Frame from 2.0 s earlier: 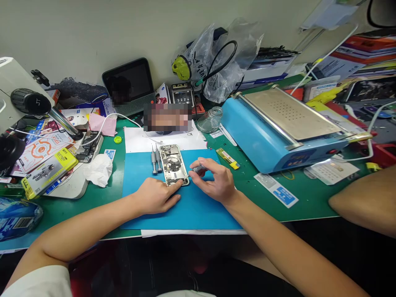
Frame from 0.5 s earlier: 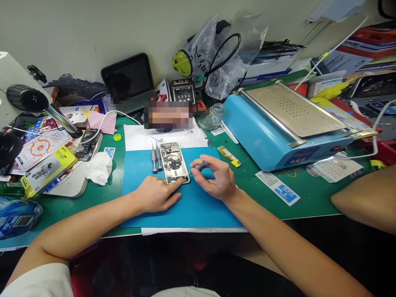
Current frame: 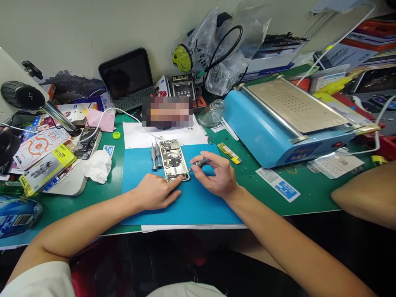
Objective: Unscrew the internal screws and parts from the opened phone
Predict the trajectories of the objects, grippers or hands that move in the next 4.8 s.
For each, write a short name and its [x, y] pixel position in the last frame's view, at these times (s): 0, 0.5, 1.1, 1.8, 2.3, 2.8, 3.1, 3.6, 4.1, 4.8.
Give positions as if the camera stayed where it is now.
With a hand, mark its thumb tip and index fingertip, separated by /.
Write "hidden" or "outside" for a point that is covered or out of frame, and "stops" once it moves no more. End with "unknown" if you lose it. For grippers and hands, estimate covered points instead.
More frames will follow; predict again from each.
silver precision screwdriver: [200, 163] [201, 164] [208, 156] [201, 160] [198, 160] [199, 160] [200, 159] [205, 153] [205, 152] [201, 155]
left hand: [179, 193]/[181, 177] [180, 193]/[181, 178] [179, 193]/[181, 178] [176, 184]/[174, 171] [177, 184]/[174, 171] [177, 185]/[175, 173] [177, 185]/[175, 173] [177, 185]/[177, 174] [179, 187]/[181, 177] [178, 188]/[180, 179]
right hand: [192, 168]/[202, 154] [193, 168]/[203, 153] [199, 160]/[211, 145] [192, 167]/[203, 153] [191, 168]/[201, 154] [191, 167]/[200, 153] [193, 165]/[203, 150] [200, 156]/[212, 142] [200, 154]/[211, 140] [194, 160]/[204, 143]

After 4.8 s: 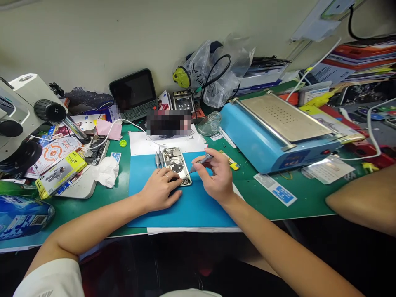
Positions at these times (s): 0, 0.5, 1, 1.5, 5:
silver precision screwdriver: [203, 160] [201, 165] [197, 169] [196, 171] [193, 172]
left hand: [183, 191]/[184, 183] [183, 189]/[182, 181] [183, 190]/[183, 182] [183, 190]/[183, 183] outside/[143, 275]
right hand: [197, 165]/[205, 150] [193, 171]/[201, 155] [190, 175]/[195, 160] [189, 175]/[194, 161] [190, 177]/[193, 163]

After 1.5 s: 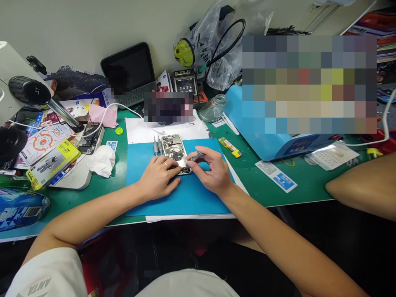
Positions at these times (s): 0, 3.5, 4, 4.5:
left hand: [181, 179]/[181, 171] outside/[140, 271] outside/[148, 294] outside/[160, 266]

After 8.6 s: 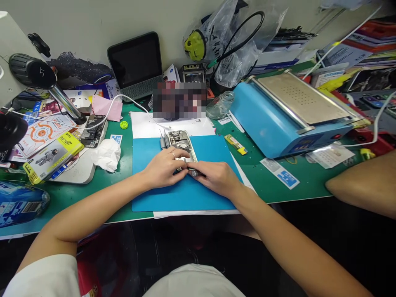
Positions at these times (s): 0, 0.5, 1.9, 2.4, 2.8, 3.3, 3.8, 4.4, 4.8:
silver precision screwdriver: [194, 173] [198, 175] [210, 152] [207, 149] [207, 150] [224, 146] [232, 141] [223, 145] [219, 147]
left hand: [188, 170]/[186, 170] [191, 171]/[184, 170] [170, 151]/[170, 149] [164, 151]/[167, 152] [164, 151]/[167, 154] [165, 154]/[165, 154] [161, 150]/[160, 150] [171, 155]/[167, 157] [175, 163]/[169, 163]
right hand: [192, 171]/[184, 167] [196, 170]/[186, 165] [199, 148]/[199, 138] [199, 145]/[201, 137] [197, 149]/[198, 138] [214, 145]/[211, 133] [226, 141]/[220, 131] [216, 146]/[228, 135] [209, 149]/[218, 137]

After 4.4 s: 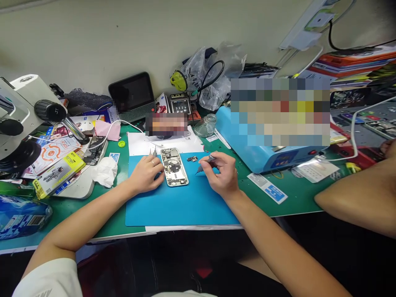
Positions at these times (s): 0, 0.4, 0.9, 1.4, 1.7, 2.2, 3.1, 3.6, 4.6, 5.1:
silver precision screwdriver: [207, 163] [204, 165] [201, 165] [201, 166] [201, 165] [200, 164] [199, 165] [200, 165] [202, 161] [205, 160]
left hand: [164, 172]/[161, 174] [168, 179]/[163, 179] [169, 179]/[164, 180] [170, 181]/[164, 180] [171, 182]/[164, 180] [172, 183]/[165, 180] [174, 189]/[164, 180] stops
right hand: [202, 164]/[209, 155] [197, 167]/[201, 157] [194, 168]/[200, 153] [194, 169]/[199, 154] [194, 169]/[200, 154] [194, 168]/[199, 153] [193, 168]/[197, 152] [192, 169]/[198, 152] [196, 166]/[207, 147] [197, 165]/[207, 146]

